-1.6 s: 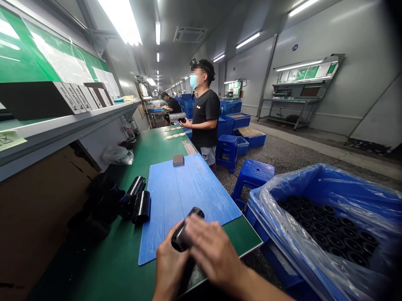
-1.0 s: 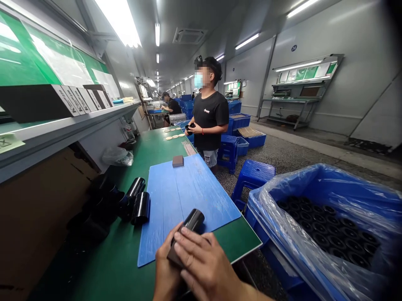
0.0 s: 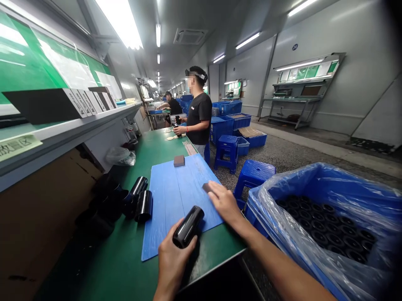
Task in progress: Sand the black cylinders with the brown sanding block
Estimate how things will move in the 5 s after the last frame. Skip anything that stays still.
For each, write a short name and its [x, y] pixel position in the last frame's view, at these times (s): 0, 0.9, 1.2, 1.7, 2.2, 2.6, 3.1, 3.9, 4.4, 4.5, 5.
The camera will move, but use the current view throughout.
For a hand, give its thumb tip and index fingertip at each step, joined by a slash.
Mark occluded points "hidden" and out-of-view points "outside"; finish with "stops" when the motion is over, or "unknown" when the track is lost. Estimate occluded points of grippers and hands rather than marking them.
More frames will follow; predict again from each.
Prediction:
brown sanding block: [208, 187] [187, 209] [193, 193] [193, 206] [195, 199] [183, 225] [217, 182] [217, 190] [225, 213] [220, 213] [208, 209]
left hand: [197, 235]/[186, 220] [196, 236]/[188, 220] [197, 237]/[188, 220] [196, 237]/[187, 220] [196, 237]/[188, 220] [196, 237]/[189, 220] [196, 237]/[186, 219] [192, 243]/[181, 222] [189, 232]/[179, 225] [191, 229]/[184, 227] [188, 229]/[184, 222]
right hand: [211, 196]/[207, 187] [197, 225]/[185, 206] [201, 202]/[192, 190] [198, 231]/[187, 213] [200, 223]/[190, 207] [194, 229]/[184, 211] [218, 184]/[216, 174] [222, 186]/[217, 182] [234, 207]/[219, 203] [229, 208]/[213, 206] [217, 200]/[204, 199]

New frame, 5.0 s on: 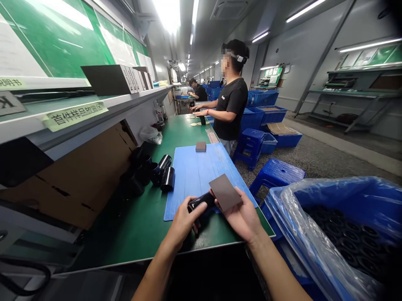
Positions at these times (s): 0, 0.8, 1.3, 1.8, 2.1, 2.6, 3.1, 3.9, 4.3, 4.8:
brown sanding block: [225, 193] [233, 189] [212, 199] [203, 195] [218, 164] [217, 203] [206, 188] [208, 193] [233, 171] [220, 203]
left hand: [205, 205]/[201, 200] [210, 204]/[202, 193] [208, 204]/[206, 195] [204, 200]/[207, 195] [212, 202]/[205, 193] [210, 203]/[206, 194] [206, 201]/[207, 197] [208, 202]/[208, 196] [214, 204]/[207, 194] [206, 215]/[197, 199]
right hand: [235, 187]/[222, 183] [235, 195]/[237, 180] [213, 218]/[200, 198] [211, 218]/[197, 199] [218, 176]/[215, 160] [218, 214]/[214, 194] [210, 208]/[201, 190] [210, 210]/[201, 191] [233, 172]/[232, 159] [219, 210]/[218, 192]

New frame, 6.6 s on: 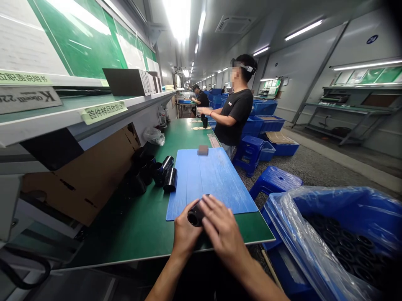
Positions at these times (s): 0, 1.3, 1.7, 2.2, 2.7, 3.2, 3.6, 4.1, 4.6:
glossy black cylinder: [197, 213] [198, 211] [204, 208] [205, 212] [207, 210] [203, 209] [208, 209] [205, 209] [203, 212]
brown sanding block: [202, 205] hidden [218, 188] [202, 220] [202, 225] [199, 220] [197, 216] [201, 209] [205, 202]
right hand: [206, 217]/[199, 199] [207, 211]/[199, 193] [223, 196]/[217, 186] [213, 226]/[206, 204] [214, 226]/[206, 205] [212, 221]/[204, 203] [208, 213]/[202, 195] [208, 213]/[201, 197] [212, 208]/[206, 192]

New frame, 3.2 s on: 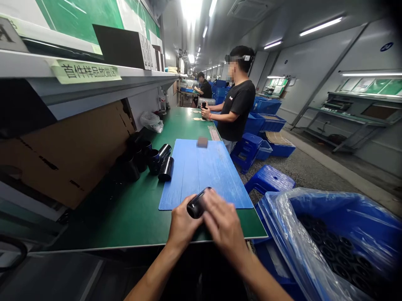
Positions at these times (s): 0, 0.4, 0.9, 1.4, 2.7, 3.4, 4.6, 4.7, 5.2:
brown sanding block: [194, 214] [192, 210] [197, 203] [202, 197] [209, 189] [202, 198] [245, 194] [243, 196] [204, 194]
right hand: [208, 217]/[201, 197] [204, 208]/[200, 190] [204, 208]/[199, 192] [208, 203]/[204, 186] [211, 206]/[205, 188] [209, 206]/[202, 189] [256, 190]/[247, 181] [248, 194]/[244, 183] [213, 202]/[208, 185]

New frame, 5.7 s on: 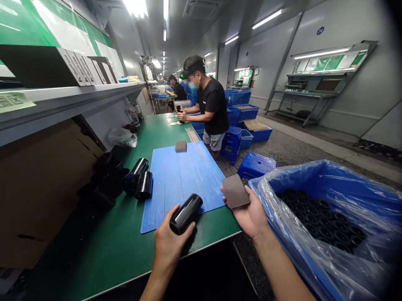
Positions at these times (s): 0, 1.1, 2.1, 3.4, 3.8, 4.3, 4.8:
brown sanding block: [235, 191] [190, 187] [216, 172] [199, 211] [190, 197] [195, 182] [198, 187]
left hand: [192, 222]/[180, 206] [191, 223]/[182, 208] [191, 223]/[183, 207] [191, 223]/[181, 208] [190, 223]/[182, 208] [186, 221]/[174, 206] [184, 226]/[174, 208]
right hand: [245, 185]/[230, 182] [197, 210]/[189, 194] [216, 174]/[213, 164] [202, 218]/[197, 197] [198, 216]/[190, 196] [197, 184]/[195, 173] [177, 219]/[193, 188]

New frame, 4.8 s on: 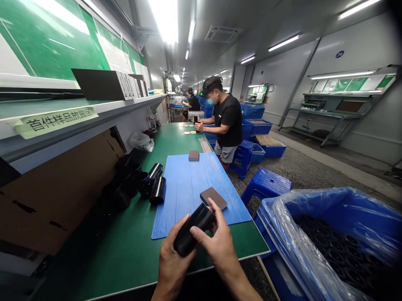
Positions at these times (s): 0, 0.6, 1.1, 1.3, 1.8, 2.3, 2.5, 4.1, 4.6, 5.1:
glossy black cylinder: [193, 229] [195, 232] [193, 227] [191, 230] [193, 225] [192, 229] [191, 230] [348, 219] hidden hidden
brown sanding block: [214, 199] [214, 199] [214, 194] [207, 220] [205, 198] [217, 197] [219, 197] stops
right hand: [193, 230]/[208, 200] [218, 207]/[208, 203] [214, 203]/[217, 188] [208, 235]/[208, 208] [209, 225]/[204, 205] [220, 201]/[220, 186] [221, 207]/[219, 192] [341, 213]/[348, 214] unknown

